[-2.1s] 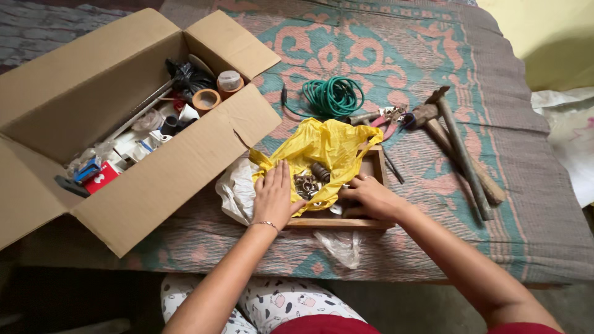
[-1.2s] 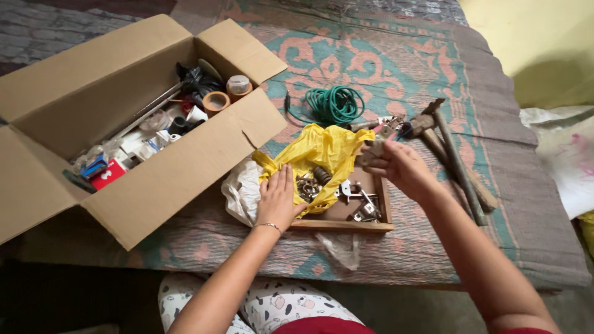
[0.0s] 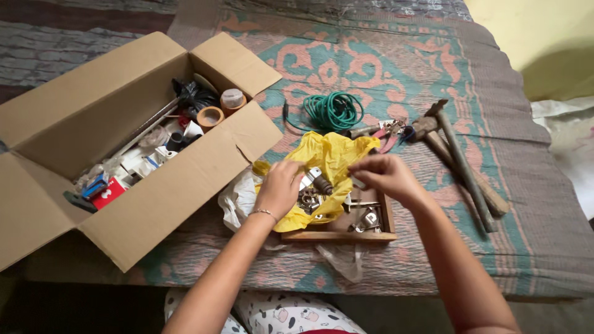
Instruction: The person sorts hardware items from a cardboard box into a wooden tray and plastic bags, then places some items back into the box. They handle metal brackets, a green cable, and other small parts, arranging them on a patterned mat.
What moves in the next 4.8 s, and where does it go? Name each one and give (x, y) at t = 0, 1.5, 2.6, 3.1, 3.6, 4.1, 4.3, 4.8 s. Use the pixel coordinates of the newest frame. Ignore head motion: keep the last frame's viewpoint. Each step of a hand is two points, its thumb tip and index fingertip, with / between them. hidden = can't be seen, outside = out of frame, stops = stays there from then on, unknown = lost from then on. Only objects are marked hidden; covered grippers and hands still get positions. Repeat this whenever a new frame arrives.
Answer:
left hand: (302, 174)/(303, 165) (324, 236)/(325, 220) (328, 233)/(331, 213) (331, 233)/(330, 220) (329, 229)/(330, 208) (324, 198)/(325, 189) (323, 197)/(324, 190) (314, 201)/(308, 193)
right hand: (358, 175)/(352, 170) (352, 196)/(344, 184) (373, 223)/(364, 211) (352, 194)/(344, 187) (347, 215)/(347, 209) (346, 220)/(342, 208) (350, 209)/(351, 206) (343, 207)/(352, 211)

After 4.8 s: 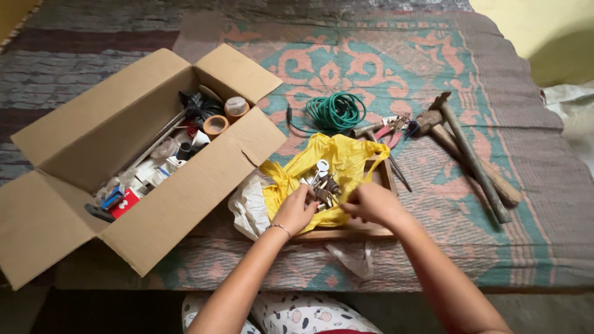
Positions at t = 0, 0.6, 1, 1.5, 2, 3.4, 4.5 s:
yellow plastic bag: (323, 176) (320, 177) (322, 178) (328, 177) (323, 180) (238, 170) (238, 170)
open cardboard box: (150, 160) (150, 160) (150, 160) (150, 160) (150, 160) (138, 169) (137, 171)
left hand: (317, 203)/(310, 196) (318, 206)/(309, 197) (319, 207)/(311, 197) (318, 209)/(310, 198) (312, 200)/(306, 187) (201, 208)/(182, 211) (205, 212)/(186, 215)
right hand: (345, 207)/(354, 211) (384, 217)/(377, 209) (384, 217)/(376, 206) (376, 223)/(367, 210) (364, 216)/(355, 213) (141, 180)/(146, 173) (135, 194)/(129, 176)

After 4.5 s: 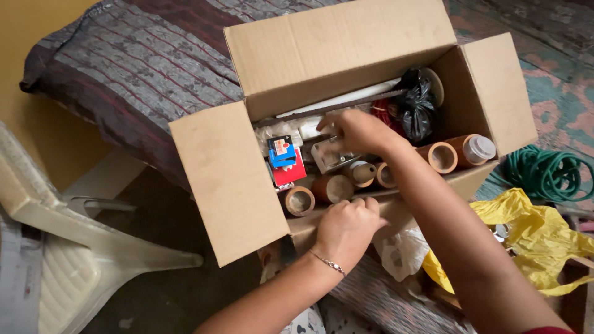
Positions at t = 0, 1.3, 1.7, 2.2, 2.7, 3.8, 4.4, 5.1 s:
yellow plastic bag: (520, 239) (568, 292) (537, 270) (542, 273) (554, 303) stops
small clear plastic container: (479, 148) (479, 148) (479, 148) (479, 148) (479, 148) (384, 133) (531, 180) (554, 253)
open cardboard box: (357, 144) (466, 175) (466, 175) (466, 175) (420, 170) (355, 128) stops
left hand: (385, 226)/(365, 216) (498, 292)/(504, 267) (471, 308)/(502, 280) (487, 297)/(503, 277) (500, 208)/(512, 190) (365, 110)/(387, 116) (519, 185)/(534, 169) (554, 253)/(558, 247)
right hand: (322, 155)/(322, 128) (560, 270)/(558, 240) outside outside (546, 271)/(541, 255) (391, 164)/(409, 128) (581, 216)/outside outside

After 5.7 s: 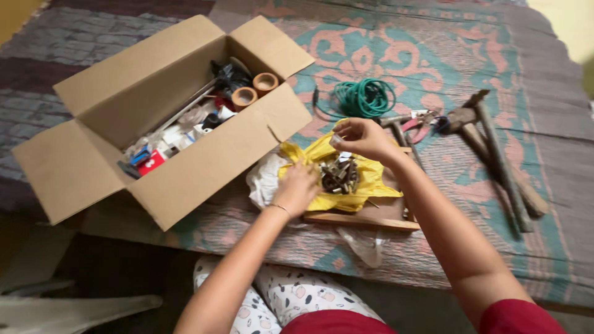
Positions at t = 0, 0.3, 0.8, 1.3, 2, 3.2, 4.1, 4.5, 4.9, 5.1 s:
yellow plastic bag: (342, 174) (344, 159) (335, 166) (335, 166) (335, 166) (332, 154) (332, 155) (338, 157) (322, 166) (314, 168)
white plastic bag: (265, 180) (265, 180) (266, 178) (271, 193) (254, 174) stops
small clear plastic container: (338, 141) (291, 156) (279, 172) (332, 122) (258, 72) stops
open cardboard box: (178, 122) (178, 122) (178, 122) (178, 122) (178, 124) (172, 112) stops
left hand: (321, 188)/(316, 178) (338, 214)/(330, 184) (290, 204)/(282, 199) (279, 163)/(275, 152) (229, 124)/(208, 105) (341, 196)/(341, 187) (337, 183)/(335, 179) (312, 162)/(292, 140) (304, 160)/(295, 159) (309, 154)/(302, 151)
right hand: (336, 145)/(335, 133) (299, 164)/(292, 150) (282, 180)/(272, 164) (328, 132)/(331, 106) (293, 66)/(291, 51) (365, 168)/(364, 159) (377, 183)/(375, 189) (370, 151)/(397, 139) (310, 178)/(316, 164) (304, 217)/(313, 158)

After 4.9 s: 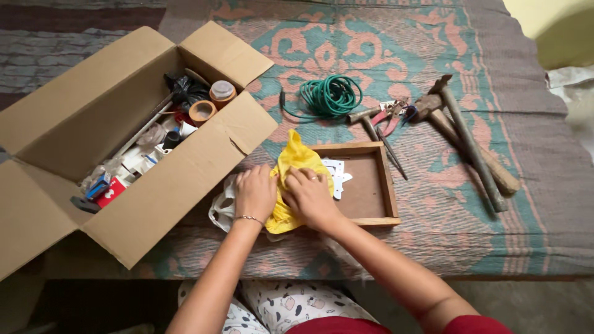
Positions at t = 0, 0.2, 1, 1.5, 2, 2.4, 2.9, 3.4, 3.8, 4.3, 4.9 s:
yellow plastic bag: (297, 181) (290, 184) (376, 147) (407, 139) (421, 134) (439, 148) stops
white metal corner brackets: (336, 176) (336, 176) (336, 176) (336, 176) (336, 176) (305, 182) (301, 187) (310, 199) stops
left hand: (278, 176)/(269, 176) (282, 170)/(275, 167) (280, 176)/(277, 170) (286, 188)/(283, 179) (284, 195)/(285, 182) (280, 196)/(283, 174) (276, 202)/(283, 172) (278, 180)/(277, 155) (278, 169)/(285, 146) (276, 170)/(282, 143) (279, 167)/(284, 141)
right hand: (286, 194)/(291, 179) (286, 236)/(287, 174) (377, 145)/(370, 141) (417, 131)/(411, 126) (414, 147)/(429, 121) (318, 205)/(312, 188) (323, 184)/(327, 173) (339, 163)/(346, 161) (337, 166)/(339, 164) (307, 172)/(309, 163) (292, 176)/(290, 171)

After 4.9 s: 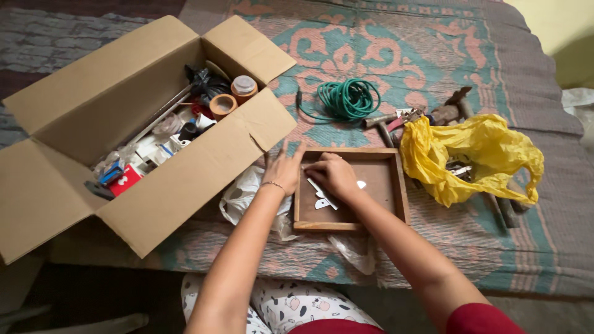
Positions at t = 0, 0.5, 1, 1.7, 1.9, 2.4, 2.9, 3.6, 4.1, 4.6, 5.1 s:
white plastic bag: (243, 198) (271, 204) (268, 199) (293, 194) (298, 196) (276, 196) (289, 196) (292, 196) (290, 189) stops
white metal corner brackets: (325, 195) (325, 195) (325, 195) (325, 195) (325, 195) (325, 195) (325, 195) (325, 195) (349, 189) (337, 195) (341, 190)
left hand: (296, 165)/(303, 139) (257, 203)/(257, 192) (271, 185)/(267, 169) (271, 193)/(265, 180) (267, 191)/(264, 176) (270, 192)/(270, 187) (270, 194)/(271, 168) (275, 207)/(267, 167) (349, 216)/(338, 214) (324, 218)/(320, 219) (333, 228)/(323, 199)
right hand: (310, 176)/(308, 170) (311, 179)/(310, 172) (288, 173)/(282, 171) (316, 150)/(308, 151) (325, 146)/(316, 147) (291, 182)/(286, 184) (306, 185)/(304, 181) (325, 172)/(322, 163) (358, 199)/(369, 193) (348, 207)/(340, 165) (367, 181)/(364, 178)

